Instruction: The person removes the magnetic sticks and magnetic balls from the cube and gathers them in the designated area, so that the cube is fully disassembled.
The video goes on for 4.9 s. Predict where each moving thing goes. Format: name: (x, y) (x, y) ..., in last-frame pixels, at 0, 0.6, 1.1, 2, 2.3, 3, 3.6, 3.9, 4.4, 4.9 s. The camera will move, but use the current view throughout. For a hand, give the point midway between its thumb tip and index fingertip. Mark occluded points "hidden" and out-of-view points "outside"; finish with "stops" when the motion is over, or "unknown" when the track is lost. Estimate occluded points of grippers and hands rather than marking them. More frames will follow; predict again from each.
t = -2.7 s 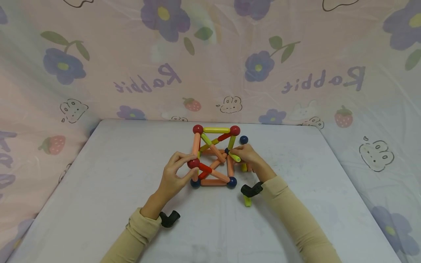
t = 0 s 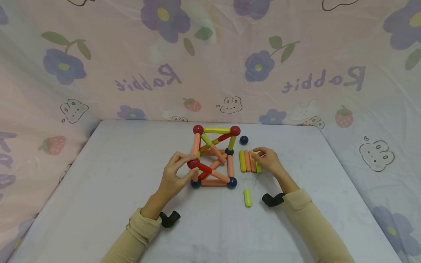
long peach magnetic stick: (218, 153) (218, 153) (218, 152) (217, 153) (218, 153) (219, 153) (232, 159) (239, 159) (253, 158) (263, 163)
right hand: (256, 154) (236, 156) (221, 151) (214, 147) (214, 148) (215, 148) (229, 154) (238, 155) (254, 153) (261, 154)

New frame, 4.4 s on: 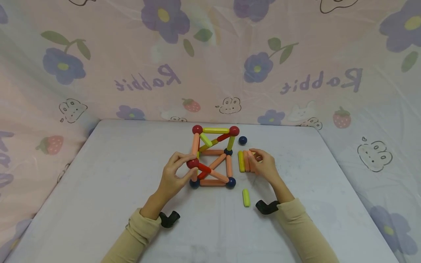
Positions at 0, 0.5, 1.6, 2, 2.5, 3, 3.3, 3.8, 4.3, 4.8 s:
long peach magnetic stick: (252, 159) (262, 163) stops
right hand: (252, 153) (260, 154) (263, 155) (263, 154) (245, 160) (227, 150) (217, 143) (205, 135) stops

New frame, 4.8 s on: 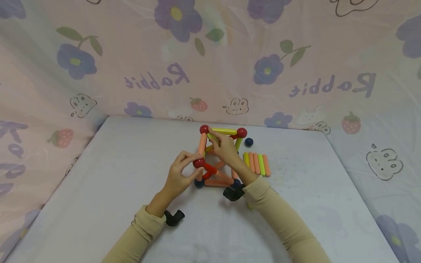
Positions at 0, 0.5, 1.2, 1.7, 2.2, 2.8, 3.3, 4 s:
short lime-green magnetic stick: (212, 138) (214, 137) (237, 163) (249, 180) (263, 196) (261, 199) (259, 203) (259, 203)
left hand: (204, 165) (204, 165) (204, 164) (204, 165) (204, 164) (204, 164) (204, 165) (194, 143)
right hand: (211, 135) (212, 136) (234, 163) (246, 181) (260, 194) (258, 199) (258, 193) (228, 177)

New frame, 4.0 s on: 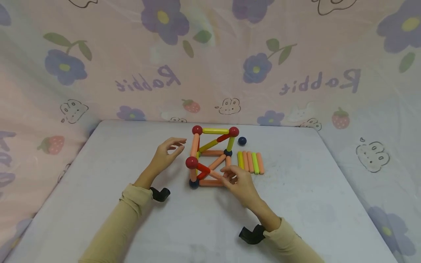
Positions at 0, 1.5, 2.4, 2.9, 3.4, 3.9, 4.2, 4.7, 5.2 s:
magnetic stick and ball cube frame: (212, 157) (209, 154) (203, 155) (201, 156) (201, 159) (203, 162) stops
red magnetic ball: (191, 163) (191, 165) (200, 169) (207, 169) (221, 166) (228, 161) (229, 162) (232, 163) (233, 162)
long peach magnetic stick: (195, 145) (195, 145) (188, 153) (192, 156) (200, 159) (207, 160) stops
left hand: (187, 144) (193, 130) (181, 139) (180, 144) (183, 153) (189, 159) (197, 160) stops
right hand: (222, 176) (189, 166) (197, 170) (204, 169) (217, 166) (224, 161) (224, 161) (227, 161) (231, 161)

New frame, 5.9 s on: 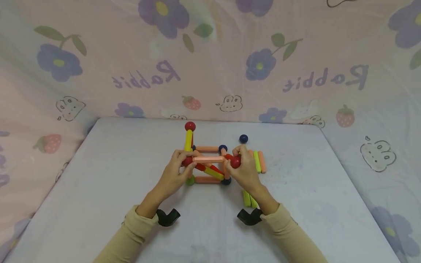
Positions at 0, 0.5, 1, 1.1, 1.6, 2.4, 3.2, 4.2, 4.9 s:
red magnetic ball: (236, 161) (239, 160) (242, 160) (242, 160) (236, 156) (232, 159) (261, 142) (254, 141) (254, 142)
right hand: (233, 159) (234, 159) (237, 158) (237, 158) (231, 154) (225, 161) (261, 141) (255, 139) (257, 137)

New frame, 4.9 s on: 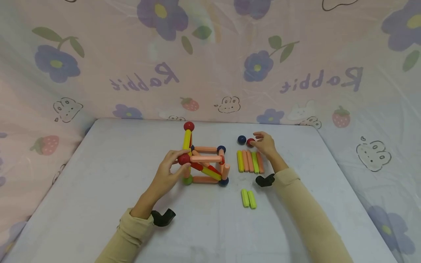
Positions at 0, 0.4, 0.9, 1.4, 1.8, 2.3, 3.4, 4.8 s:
long peach magnetic stick: (206, 159) (206, 158) (206, 158) (204, 159) (205, 160) (205, 160) (227, 161) (266, 161)
right hand: (255, 138) (244, 144) (217, 154) (198, 160) (195, 160) (195, 162) (223, 160) (266, 154)

